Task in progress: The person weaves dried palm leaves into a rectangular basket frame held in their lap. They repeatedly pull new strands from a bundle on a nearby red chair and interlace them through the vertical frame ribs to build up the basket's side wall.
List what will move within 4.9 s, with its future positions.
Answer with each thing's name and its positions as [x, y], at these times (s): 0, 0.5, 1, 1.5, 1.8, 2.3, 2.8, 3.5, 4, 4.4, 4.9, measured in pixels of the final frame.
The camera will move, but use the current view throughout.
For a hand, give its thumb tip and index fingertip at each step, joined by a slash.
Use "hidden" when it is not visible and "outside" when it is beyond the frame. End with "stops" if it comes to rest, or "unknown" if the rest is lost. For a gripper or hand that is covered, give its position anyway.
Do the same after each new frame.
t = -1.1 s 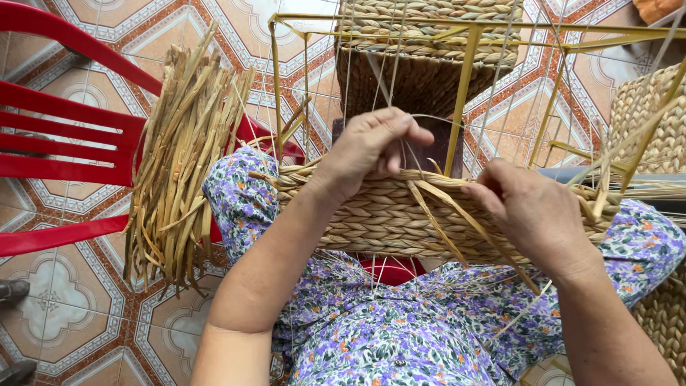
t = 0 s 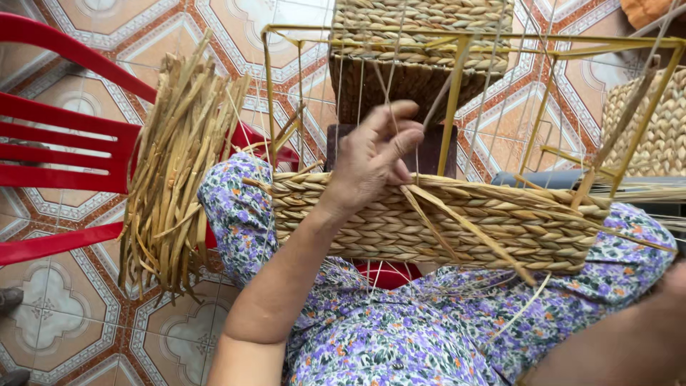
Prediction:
long dried palm leaf strand: [474, 231] [441, 204] [496, 94] [451, 92] [457, 102] [437, 96] [475, 112] [481, 113] [527, 200] [522, 184] [604, 198]
short dried palm leaf strand: [429, 223] [426, 203] [473, 146] [457, 139] [464, 127] [472, 130] [479, 133] [494, 142] [515, 201] [509, 187] [501, 168]
long curved dried palm leaf strand: hidden hidden [528, 204] [430, 276] [454, 273] [465, 267] [468, 265] [455, 264] [461, 279] [480, 297] hidden
left hand: [408, 136]/[409, 119] [425, 163]/[424, 160] [436, 175]/[436, 175] [428, 167]/[427, 174] [431, 167]/[428, 170] [428, 161]/[422, 167] [432, 168]/[437, 161] [437, 171]/[437, 175] [392, 148]/[400, 139] [438, 193]/[455, 177] [453, 190]/[452, 182]
right hand: [615, 219]/[616, 198] [443, 217]/[453, 203] [479, 215]/[488, 183] [467, 302]/[459, 276] [448, 152]/[449, 142] [460, 170]/[459, 144] [473, 170]/[481, 142] [462, 163]/[492, 123] [556, 215]/[572, 203] [456, 223]/[476, 197] [497, 218]/[496, 203]

